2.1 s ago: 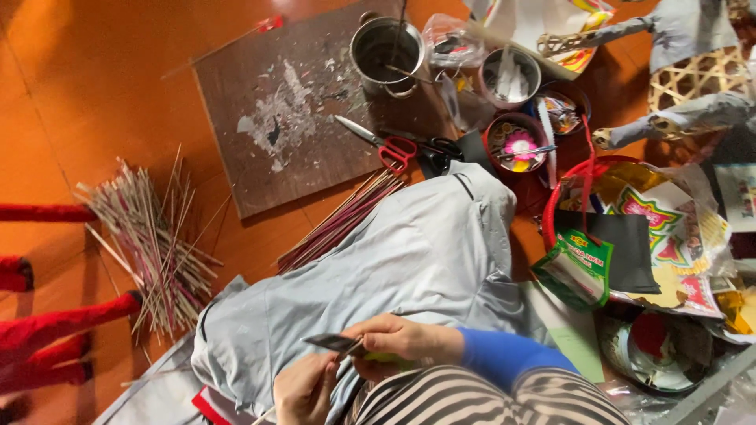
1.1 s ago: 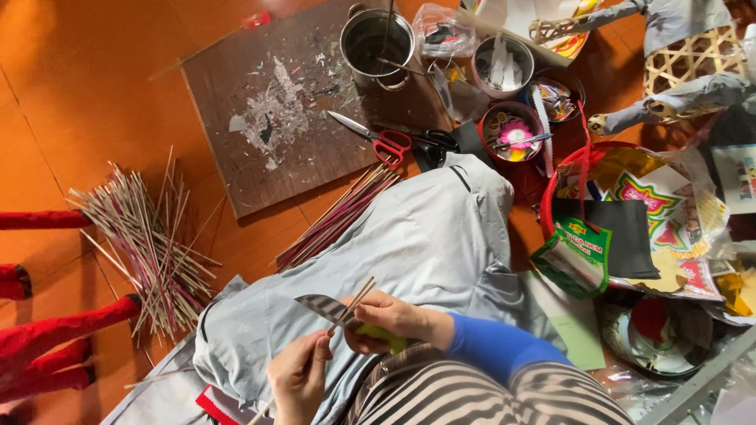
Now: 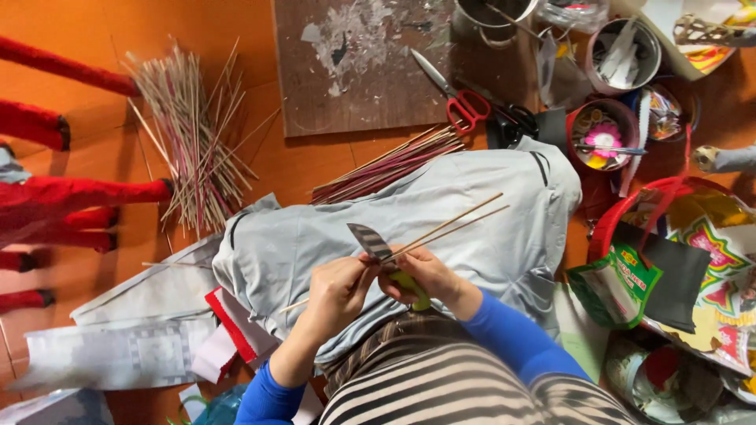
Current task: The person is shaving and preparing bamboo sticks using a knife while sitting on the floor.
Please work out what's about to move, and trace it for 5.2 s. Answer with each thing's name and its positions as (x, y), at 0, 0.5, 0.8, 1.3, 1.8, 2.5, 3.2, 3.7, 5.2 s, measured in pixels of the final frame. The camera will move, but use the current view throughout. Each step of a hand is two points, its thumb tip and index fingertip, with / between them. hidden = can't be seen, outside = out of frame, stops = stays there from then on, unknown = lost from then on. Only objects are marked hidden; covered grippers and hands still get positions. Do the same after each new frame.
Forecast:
knife with yellow-green handle: (390, 264) (394, 255) (390, 251) (371, 208) (376, 216) (378, 216) (373, 219) (369, 225) (412, 193)
thin pale bamboo stick: (390, 256) (403, 239) (408, 228) (391, 207) (423, 162) (467, 144) (468, 141) (435, 125) hidden
left hand: (374, 269)/(370, 272) (378, 260)/(373, 263) (377, 255)/(377, 254) (373, 217)/(367, 201) (371, 206)/(356, 177) (364, 213)/(366, 213) (359, 216)/(359, 218) (364, 207)/(360, 194) (335, 189)/(333, 186)
right hand: (405, 255)/(365, 259) (405, 244)/(369, 249) (401, 236)/(365, 240) (382, 212)/(380, 233) (376, 205)/(374, 217) (388, 199)/(354, 198) (379, 203)/(357, 206) (369, 218)/(366, 230) (419, 178)/(396, 179)

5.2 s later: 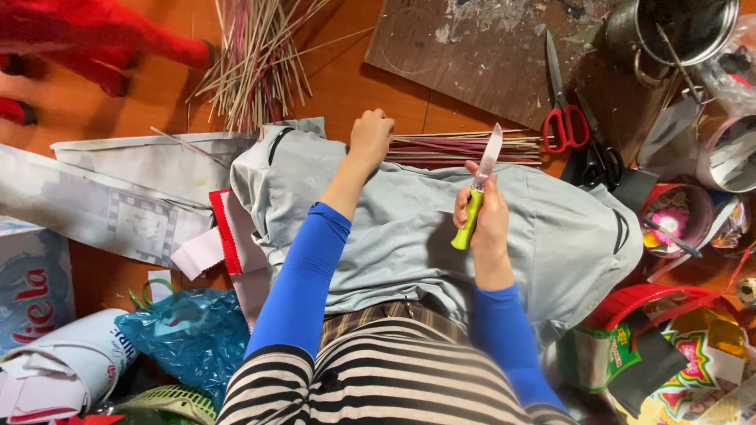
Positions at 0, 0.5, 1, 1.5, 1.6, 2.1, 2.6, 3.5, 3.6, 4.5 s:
knife with yellow-green handle: (478, 187) (471, 186) (468, 189) (458, 192) (463, 192) (462, 209) (447, 219) (439, 207) (439, 207) (462, 197)
thin pink-dyed bamboo stick: hidden hidden hidden (506, 151) (511, 157) (397, 143) (426, 180) (424, 175) (424, 173) (450, 166)
left hand: (390, 136)/(390, 133) (384, 128)/(387, 127) (382, 128)/(382, 130) (398, 173)/(396, 169) (399, 170)/(399, 167) (388, 145)/(391, 134) (422, 183)/(426, 172) (420, 177)/(424, 168) (419, 177)/(425, 168) (439, 171)/(452, 155)
right hand: (496, 176)/(469, 164) (485, 175)/(460, 164) (480, 175)/(457, 166) (469, 179)/(454, 181) (475, 177)/(457, 195) (481, 195)/(445, 174) (460, 218)/(437, 185) (444, 210)/(436, 170) (442, 211)/(435, 168) (465, 196)/(458, 175)

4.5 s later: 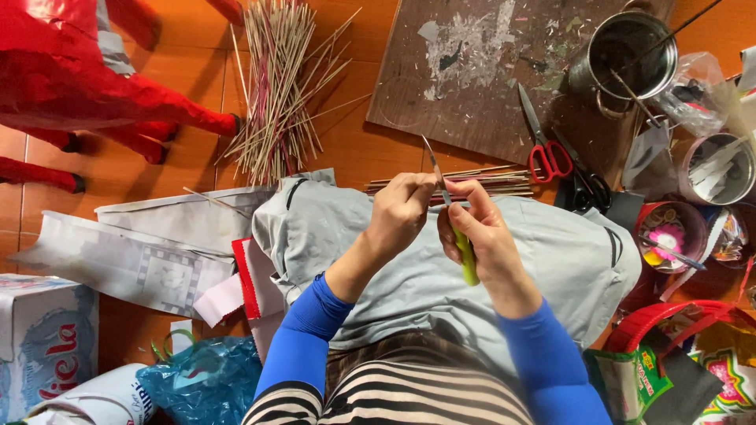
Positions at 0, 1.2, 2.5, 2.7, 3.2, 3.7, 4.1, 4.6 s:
knife with yellow-green handle: (450, 209) (433, 197) (409, 196) (411, 204) (415, 195) (456, 216) (461, 211) (462, 202)
thin pink-dyed bamboo stick: (437, 184) (428, 172) (410, 162) (420, 174) (298, 76) hidden hidden hidden
left hand: (429, 191)/(438, 175) (417, 173)/(429, 165) (402, 183)/(402, 166) (404, 186)/(404, 176) (304, 101)/(300, 93) (300, 110)/(300, 109) (396, 175)/(396, 176) (381, 145)/(379, 141)
right hand: (452, 208)/(445, 191) (436, 180)/(422, 174) (401, 193)/(394, 191) (405, 184)/(398, 191) (412, 180)/(406, 169) (458, 204)/(449, 193) (465, 198)/(457, 188) (466, 192)/(459, 179)

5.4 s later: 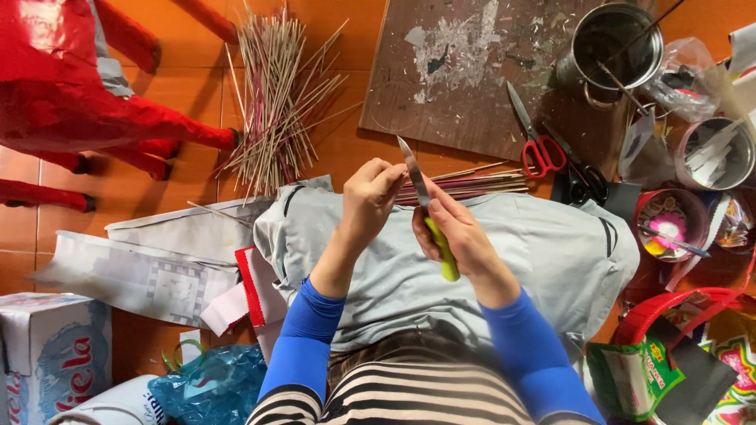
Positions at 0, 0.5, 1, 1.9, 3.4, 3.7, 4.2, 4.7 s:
knife with yellow-green handle: (428, 209) (423, 210) (423, 208) (422, 197) (401, 196) (399, 192) (400, 193) (399, 208)
thin reddish bamboo stick: (403, 175) (402, 173) (403, 175) (410, 167) (389, 174) (390, 173) (388, 165) (392, 166)
left hand: (406, 177)/(406, 167) (404, 175)/(406, 167) (401, 179)/(407, 170) (403, 179)/(409, 169) (388, 175)/(400, 175) (387, 173)/(397, 172) (380, 167)/(373, 150) (388, 171)/(387, 165)
right hand: (434, 200)/(412, 174) (426, 202)/(408, 174) (426, 199)/(408, 182) (425, 185)/(414, 171) (399, 188)/(387, 164) (396, 183)/(384, 161) (395, 179)/(385, 164) (391, 187)/(385, 173)

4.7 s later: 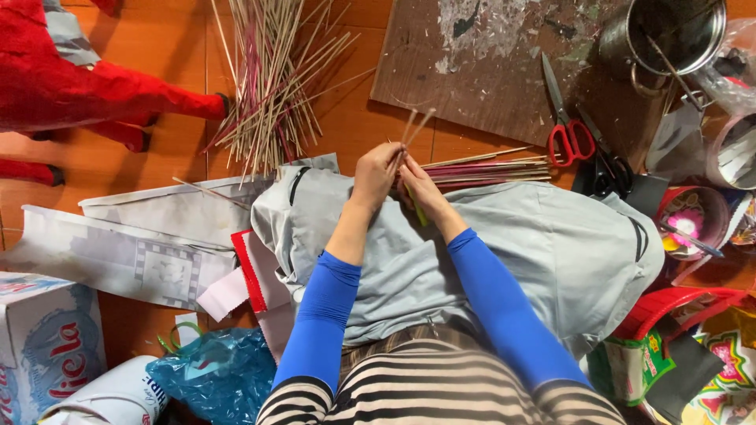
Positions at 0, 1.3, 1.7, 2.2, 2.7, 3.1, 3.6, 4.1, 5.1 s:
knife with yellow-green handle: (409, 189) (469, 208) (477, 199) (473, 209) (508, 191) (480, 204) (474, 205) (474, 233) (507, 254)
thin bright pink bamboo stick: hidden hidden hidden hidden (471, 160) (478, 173) (422, 150) (443, 180) (445, 196)
left hand: (401, 151)/(400, 144) (265, 93)/(242, 86) (419, 158)/(416, 152) (419, 162)/(420, 164) (416, 164)/(423, 161) (453, 184)/(463, 173) (427, 156)/(431, 147) (442, 181)/(444, 173) (467, 196)/(473, 188)
right hand: (401, 167)/(395, 149) (470, 193)/(458, 182) (482, 183)/(473, 175) (469, 185)/(464, 177) (514, 178)/(520, 159) (486, 203)/(482, 171) (468, 205)/(467, 174) (486, 234)/(466, 186) (527, 259)/(502, 203)

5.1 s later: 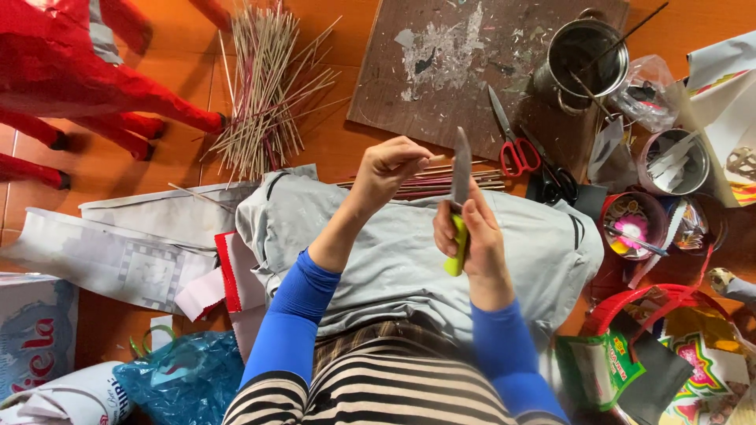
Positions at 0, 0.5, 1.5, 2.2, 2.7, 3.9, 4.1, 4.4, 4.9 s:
knife with yellow-green handle: (458, 203) (472, 212) (424, 243) (424, 273) (415, 280) (408, 272) stops
thin bright pink bamboo stick: (408, 164) (351, 194) (324, 225) (327, 245) (314, 258) (363, 267) (361, 268) (366, 269) (373, 262)
left hand: (426, 163)/(431, 157) (414, 189)/(422, 177) (393, 224)/(395, 219) (393, 254)/(392, 251) (369, 267)/(368, 267) (378, 269)/(381, 272) (371, 273)/(374, 274) (374, 272)/(377, 275) (375, 265)/(373, 275)
right hand: (472, 202)/(452, 163) (478, 206)/(461, 174) (436, 240)/(407, 228) (439, 269)/(417, 264) (424, 270)/(407, 272) (417, 262)/(389, 248) (408, 271)/(386, 259) (397, 290)/(383, 252) (394, 289)/(385, 253)

